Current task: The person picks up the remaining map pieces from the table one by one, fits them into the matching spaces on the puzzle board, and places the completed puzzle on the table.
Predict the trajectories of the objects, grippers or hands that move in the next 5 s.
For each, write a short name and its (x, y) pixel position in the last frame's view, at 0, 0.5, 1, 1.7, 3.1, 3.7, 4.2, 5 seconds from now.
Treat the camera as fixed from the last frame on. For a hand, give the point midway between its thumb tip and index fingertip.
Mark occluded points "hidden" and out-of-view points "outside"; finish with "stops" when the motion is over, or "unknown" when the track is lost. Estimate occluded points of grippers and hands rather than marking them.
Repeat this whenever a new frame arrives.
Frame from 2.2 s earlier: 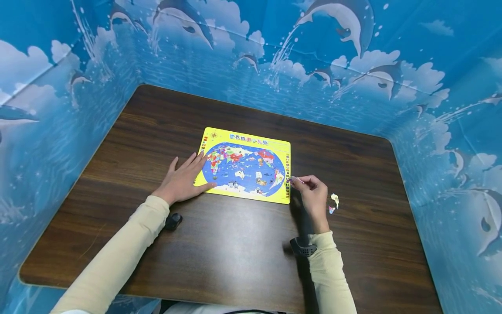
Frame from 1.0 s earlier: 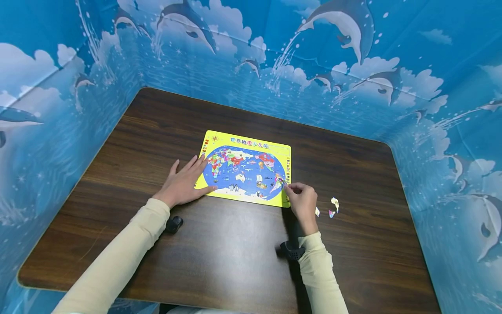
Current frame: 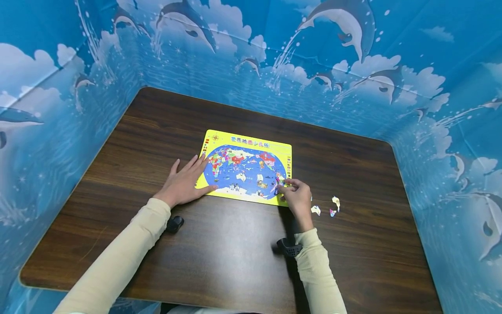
right hand: (275, 185) (275, 184) (274, 184) (273, 184) (269, 184) (280, 182) (330, 193) (332, 199)

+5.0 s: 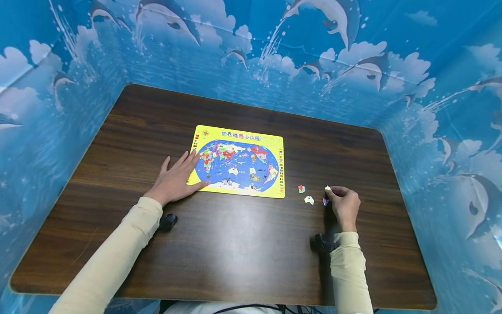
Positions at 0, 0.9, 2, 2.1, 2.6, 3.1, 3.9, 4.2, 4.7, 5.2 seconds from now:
curved pale yellow map piece: (329, 190) (308, 174) (275, 172) stops
right hand: (324, 190) (303, 173) (273, 170) (272, 171) (272, 172) (271, 172) (271, 172) (271, 173) (272, 172) (298, 175)

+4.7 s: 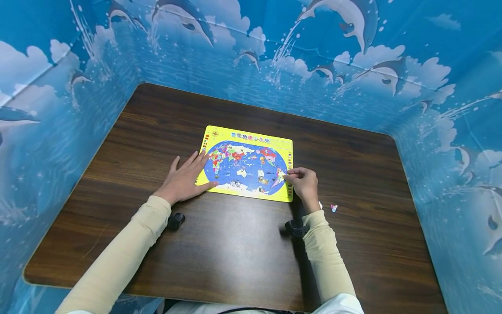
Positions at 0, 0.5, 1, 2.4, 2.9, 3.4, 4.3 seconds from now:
small pink and blue map piece: (334, 208) (334, 207) (334, 207) (319, 182) (226, 166) (214, 166) (214, 169)
right hand: (281, 175) (307, 179) (331, 203) (313, 182) (220, 166) (208, 166) (205, 168)

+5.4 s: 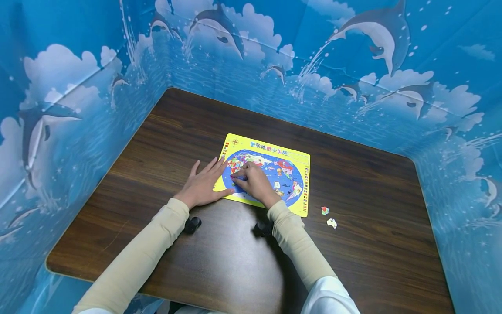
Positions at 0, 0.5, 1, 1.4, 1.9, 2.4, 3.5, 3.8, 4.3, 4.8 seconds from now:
small red and green map piece: (325, 210) (325, 210) (325, 209) (325, 209) (325, 208) (314, 203) (235, 170) stops
right hand: (226, 178) (227, 178) (290, 180) (322, 207) (320, 209) (310, 202) (232, 169) (232, 171) (230, 172) (227, 172)

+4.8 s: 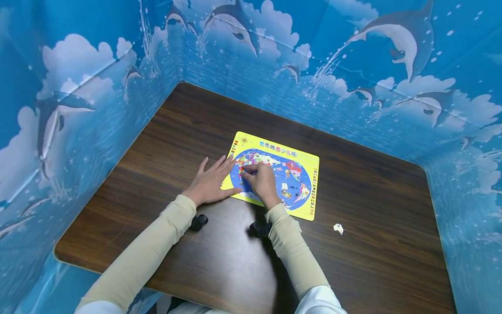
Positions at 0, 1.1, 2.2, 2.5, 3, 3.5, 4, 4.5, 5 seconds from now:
white Australia map piece: (338, 229) (338, 229) (338, 229) (338, 229) (341, 225) (340, 225) (338, 221) (284, 183) (268, 181)
right hand: (236, 170) (235, 171) (244, 171) (298, 188) (336, 226) (335, 226) (334, 221) (282, 182) (264, 179)

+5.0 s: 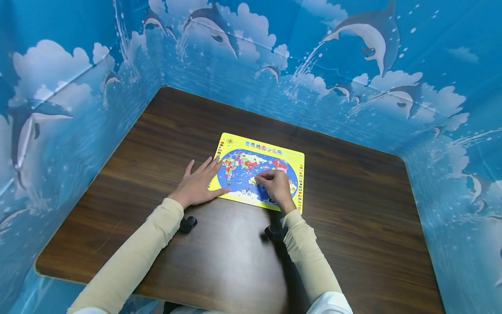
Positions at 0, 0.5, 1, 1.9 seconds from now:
right hand: (250, 178) (248, 179) (248, 186) (223, 191)

